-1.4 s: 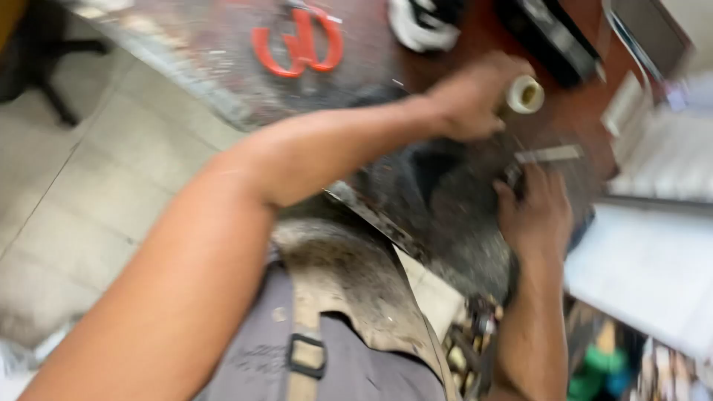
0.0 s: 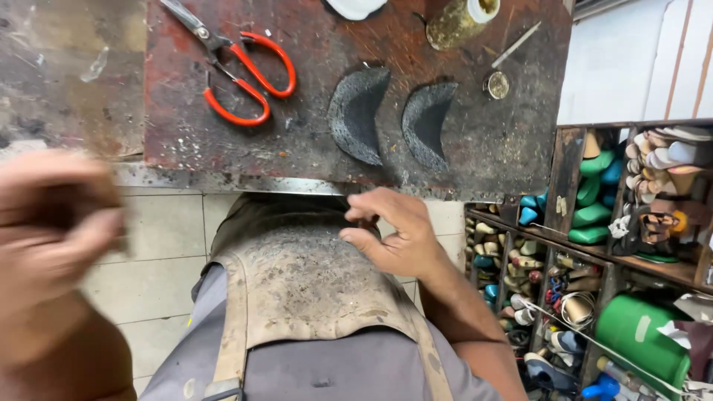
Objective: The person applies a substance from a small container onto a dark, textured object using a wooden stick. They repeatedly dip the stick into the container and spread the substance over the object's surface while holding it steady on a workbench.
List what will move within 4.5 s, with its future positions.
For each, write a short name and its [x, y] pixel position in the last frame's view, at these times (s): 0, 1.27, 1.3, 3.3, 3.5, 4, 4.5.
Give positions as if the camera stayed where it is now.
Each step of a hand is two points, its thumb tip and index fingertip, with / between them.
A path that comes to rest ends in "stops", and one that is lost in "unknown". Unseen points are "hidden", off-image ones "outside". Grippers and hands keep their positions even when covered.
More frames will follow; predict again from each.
long wooden-handled brush: hidden outside outside [700, 92] [657, 125] [614, 105] [607, 111]
small glue jar with white neck: [459, 21] [476, 19] [474, 18] hidden [452, 28] stops
left hand: [143, 195]/[139, 183] [460, 47]/outside [458, 48]/outside [484, 93]/[475, 110] [454, 127]/[439, 124] [437, 154]/[441, 104] [433, 157]/[436, 99]
right hand: [343, 234]/[352, 199] outside outside [663, 94]/[700, 82] [619, 112]/[622, 114] [506, 103]/[518, 95] [492, 100]/[499, 96]

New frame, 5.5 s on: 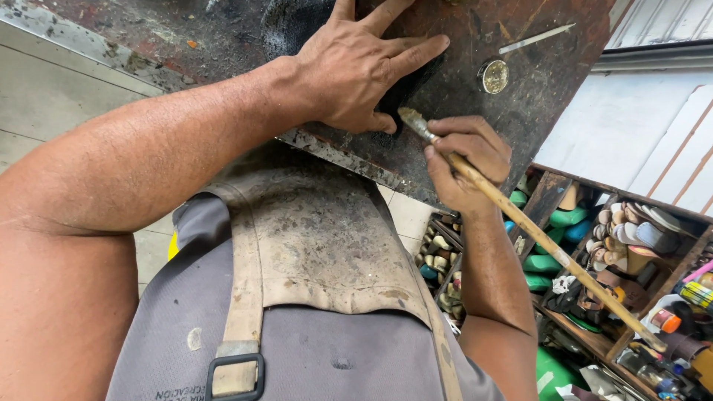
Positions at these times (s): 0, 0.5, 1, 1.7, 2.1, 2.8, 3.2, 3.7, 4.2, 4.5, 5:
long wooden-handled brush: [533, 231] [590, 108] [583, 125] [529, 225] [549, 226] outside outside outside [647, 122] [611, 203] [603, 123]
black crescent-shaped rubber heel piece: [401, 92] [399, 98] [399, 93] [393, 88] [393, 84] [382, 92] [382, 92] [382, 92] [382, 92] [400, 98] [399, 103]
left hand: [392, 133]/[446, 36] [386, 137]/[443, 33] [383, 139]/[442, 32] [383, 138]/[440, 33] [385, 138]/[438, 34] [450, 78]/outside [480, 1]/outside [470, 7]/outside [408, 70]/[452, 14] [391, 125]/[453, 25] [392, 132]/[446, 33]
right hand: [428, 144]/[433, 145] [489, 69]/[506, 74] [465, 86]/[476, 89] [426, 140]/[430, 144] [424, 170]/[428, 175] outside outside outside outside/[685, 243] [550, 144]/[558, 139] [478, 79]/[503, 80]

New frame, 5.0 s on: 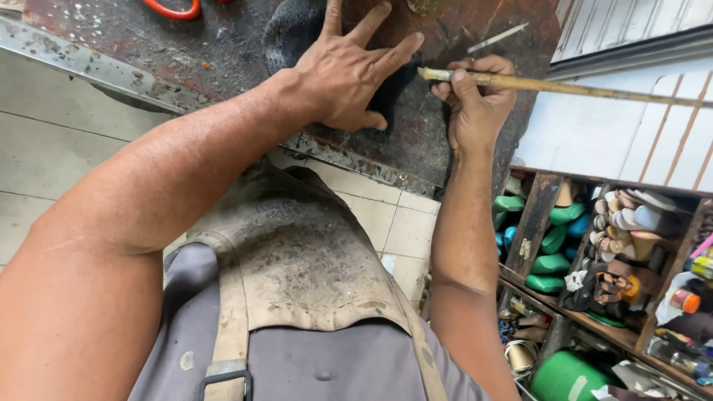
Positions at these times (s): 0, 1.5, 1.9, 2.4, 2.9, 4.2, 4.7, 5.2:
long wooden-handled brush: [568, 89] [535, 108] [532, 134] [555, 87] [559, 88] [490, 186] [515, 145] [519, 135]
black crescent-shaped rubber heel piece: [390, 95] [381, 90] [384, 91] [380, 89] [381, 86] [380, 73] [373, 85] [371, 89]
left hand: [386, 128]/[421, 35] [378, 127]/[410, 36] [372, 127]/[412, 33] [371, 132]/[410, 30] [373, 133]/[405, 15] [375, 130]/[395, 10] stops
right hand: [455, 70]/[476, 69] [416, 98]/[432, 95] [411, 137]/[426, 135] [437, 67]/[451, 69] [429, 52]/[443, 54] [385, 92]/[387, 99] [400, 70]/[400, 85] [397, 75]/[399, 83]

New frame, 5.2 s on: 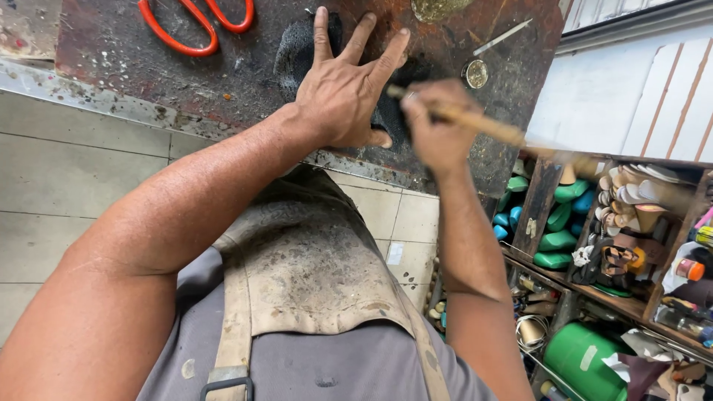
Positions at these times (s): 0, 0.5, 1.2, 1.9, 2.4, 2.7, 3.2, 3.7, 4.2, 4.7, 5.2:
long wooden-handled brush: [537, 143] [582, 119] [581, 86] outside outside outside [613, 108] [553, 69] [548, 77] [566, 120] [530, 169]
black crescent-shaped rubber heel piece: [391, 108] [396, 100] [396, 99] [403, 95] [402, 94] [400, 97] [398, 98] [393, 105] [395, 101] [398, 96] [400, 98]
left hand: [394, 146]/[405, 29] [393, 146]/[406, 30] [391, 147]/[405, 30] [397, 138]/[394, 86] [396, 140]/[410, 44] [397, 140]/[405, 42] [395, 144]/[399, 31] [392, 145]/[393, 30] [391, 145]/[395, 32] stops
right hand: [414, 90]/[416, 98] [447, 71]/[458, 75] [452, 65]/[463, 69] outside outside outside [539, 81]/[566, 61] [417, 76]/[425, 79] [411, 101]/[418, 102] [432, 117]/[437, 120] [429, 107]/[429, 116]

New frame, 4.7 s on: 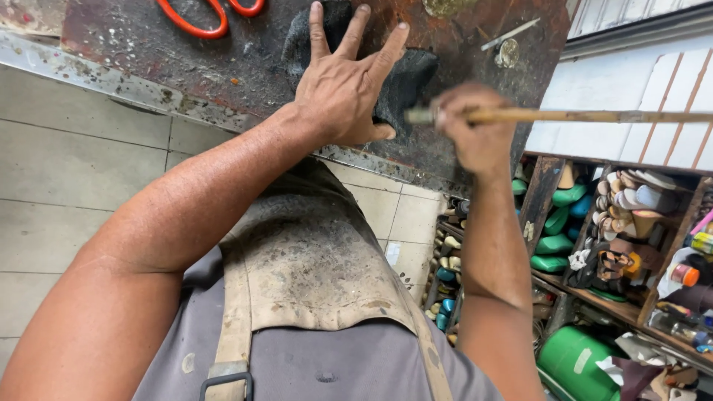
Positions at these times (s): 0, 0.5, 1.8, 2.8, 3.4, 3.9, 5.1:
long wooden-handled brush: [568, 116] [531, 164] [392, 53] [367, 124] [357, 128] [356, 126] [346, 108]
left hand: [393, 137]/[403, 24] [394, 136]/[405, 26] [385, 114]/[408, 65] [374, 94]/[372, 106] [379, 83]/[395, 51] [374, 63]/[388, 72] [362, 93]/[364, 95]
right hand: [435, 110]/[440, 113] [432, 101]/[432, 109] [411, 110]/[414, 123] [393, 152]/[395, 147] [390, 160]/[401, 118] [390, 158]/[395, 123] [398, 131]/[394, 111]

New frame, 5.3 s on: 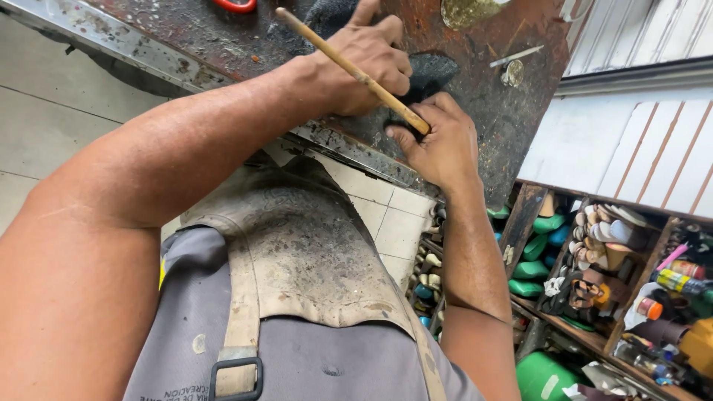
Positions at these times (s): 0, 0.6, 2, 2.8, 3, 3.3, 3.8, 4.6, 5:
long wooden-handled brush: [377, 89] [417, 65] [556, 136] [564, 131] [559, 135] [560, 127] [593, 143] [595, 117] [675, 29]
black crescent-shaped rubber heel piece: [423, 79] [426, 77] [416, 86] [413, 91] [408, 99] [405, 99] [411, 91] [413, 90] [416, 91]
left hand: [400, 92]/[372, 95] [421, 91]/[400, 87] [393, 120]/[412, 49] [393, 125]/[414, 41] [392, 125]/[413, 43] [392, 128]/[412, 42] [390, 129]/[413, 43] stops
right hand: [387, 128]/[405, 124] [411, 101]/[423, 126] [428, 106]/[442, 99] [466, 69]/[475, 73] [439, 83]/[451, 84] [445, 69]/[460, 71] [485, 81]/[491, 86] [484, 69]/[496, 71] outside

